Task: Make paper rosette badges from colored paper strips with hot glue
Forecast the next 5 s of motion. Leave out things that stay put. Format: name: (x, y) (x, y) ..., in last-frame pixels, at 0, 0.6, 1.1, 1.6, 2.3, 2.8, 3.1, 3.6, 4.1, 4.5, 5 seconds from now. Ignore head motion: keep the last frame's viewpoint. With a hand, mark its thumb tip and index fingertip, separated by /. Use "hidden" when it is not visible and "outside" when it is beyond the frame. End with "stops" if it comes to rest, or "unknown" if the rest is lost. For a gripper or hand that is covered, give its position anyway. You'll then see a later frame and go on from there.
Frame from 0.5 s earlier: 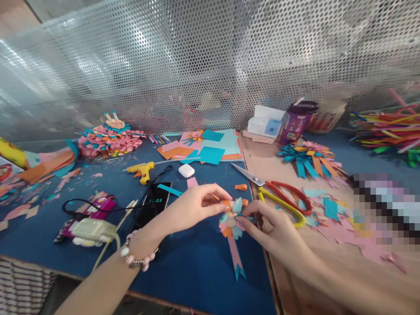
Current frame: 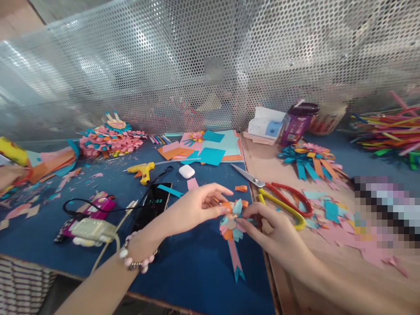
pastel paper rosette: (232, 221) (233, 218) (237, 211) (239, 214) (240, 217) (242, 211) (240, 210) stops
left hand: (230, 210)/(232, 196) (238, 228)/(229, 184) (237, 215)/(228, 181) (238, 218)/(231, 177) (238, 221)/(225, 176) (239, 217)/(223, 176) (238, 213)/(222, 176) (238, 210)/(221, 178) (237, 207)/(218, 177) (240, 211)/(232, 192) (241, 210)/(235, 205)
right hand: (239, 218)/(243, 223) (241, 218)/(244, 223) (245, 214)/(248, 215) (252, 219)/(250, 220) (255, 219)/(253, 222) (252, 217)/(253, 219) (248, 215)/(252, 216) (249, 214)/(250, 215) (246, 213)/(248, 211) (249, 212)/(250, 214) (250, 212)/(250, 213)

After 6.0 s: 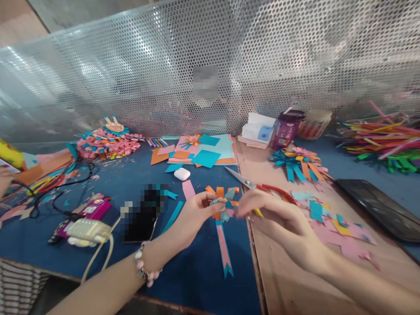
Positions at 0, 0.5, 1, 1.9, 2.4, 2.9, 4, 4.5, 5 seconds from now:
pastel paper rosette: (225, 205) (228, 206) (227, 207) (228, 212) (230, 209) (232, 212) (232, 208) (233, 204) (239, 206)
left hand: (227, 204)/(222, 201) (227, 204)/(220, 201) (227, 205)/(221, 201) (230, 214)/(225, 210) (231, 213)/(225, 207) (232, 216)/(227, 211) (232, 212)/(231, 211) (232, 209)/(234, 206) (235, 212)/(234, 214)

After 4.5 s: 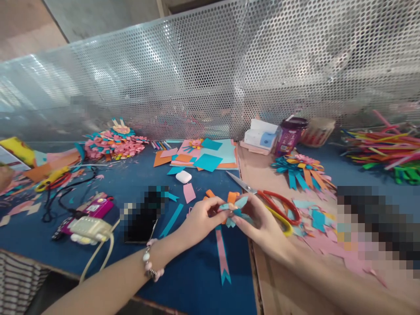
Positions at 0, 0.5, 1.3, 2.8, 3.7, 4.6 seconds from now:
pastel paper rosette: (232, 208) (238, 210) (243, 217) (237, 200) (224, 188) (222, 195)
left hand: (231, 213)/(234, 211) (234, 216)/(233, 218) (234, 224)/(233, 230) (208, 194)/(212, 194) (200, 190)/(201, 192) (203, 213)/(205, 203)
right hand: (234, 215)/(236, 206) (237, 210)/(240, 214) (238, 218)/(242, 222) (237, 198)/(242, 181) (224, 189)/(224, 177) (221, 191)/(220, 182)

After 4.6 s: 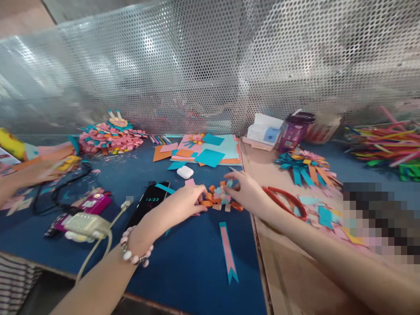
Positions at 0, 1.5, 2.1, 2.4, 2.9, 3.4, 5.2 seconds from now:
pastel paper rosette: (226, 191) (224, 191) (222, 193) (223, 194) (220, 195) (215, 187) (220, 192)
yellow hot glue gun: (69, 164) (69, 164) (69, 164) (69, 164) (69, 164) (69, 164) (98, 106)
left hand: (207, 209)/(208, 199) (207, 205)/(212, 191) (208, 204)/(213, 191) (209, 204)/(213, 193) (214, 202)/(218, 200) (216, 193)/(217, 189) (99, 111)/(110, 109)
right hand: (225, 187)/(224, 178) (227, 186)/(222, 183) (227, 188)/(220, 184) (227, 187)/(222, 186) (225, 206)/(225, 204) (222, 195)/(220, 190) (213, 178)/(202, 173)

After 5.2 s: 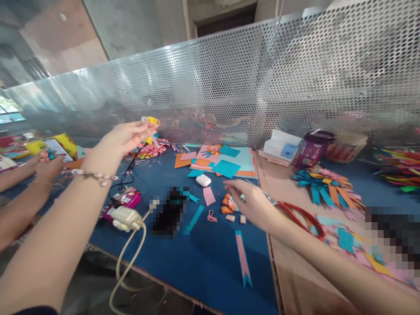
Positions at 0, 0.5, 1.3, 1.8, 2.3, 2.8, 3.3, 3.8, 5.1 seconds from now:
yellow hot glue gun: (150, 128) (227, 158) (287, 225) (279, 225) (278, 223) (278, 226) (280, 235) stops
left hand: (145, 129)/(153, 127) (246, 174)/(246, 171) (223, 195)/(228, 192) (230, 198)/(234, 198) (222, 196)/(227, 193) (228, 202)/(233, 200) stops
right hand: (233, 190)/(223, 184) (205, 171)/(203, 163) (262, 232)/(264, 249) (263, 230)/(256, 234) (263, 226)/(256, 235) (263, 230)/(258, 238) (264, 234)/(262, 246) (261, 236)/(263, 250) (262, 232)/(266, 250)

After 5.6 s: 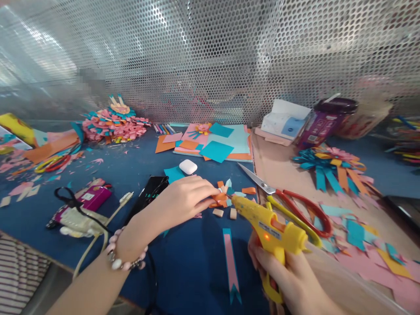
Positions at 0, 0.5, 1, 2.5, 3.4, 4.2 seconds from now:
yellow hot glue gun: (271, 229) (270, 232) hidden (206, 32) hidden (116, 160)
orange paper loop: (220, 197) (219, 196) (219, 194) (100, 112) (116, 120) (207, 176)
left hand: (215, 200)/(219, 195) (214, 200)/(219, 195) (213, 197)/(217, 194) (89, 127)/(76, 110) (114, 132)/(107, 118) (202, 182)/(203, 174)

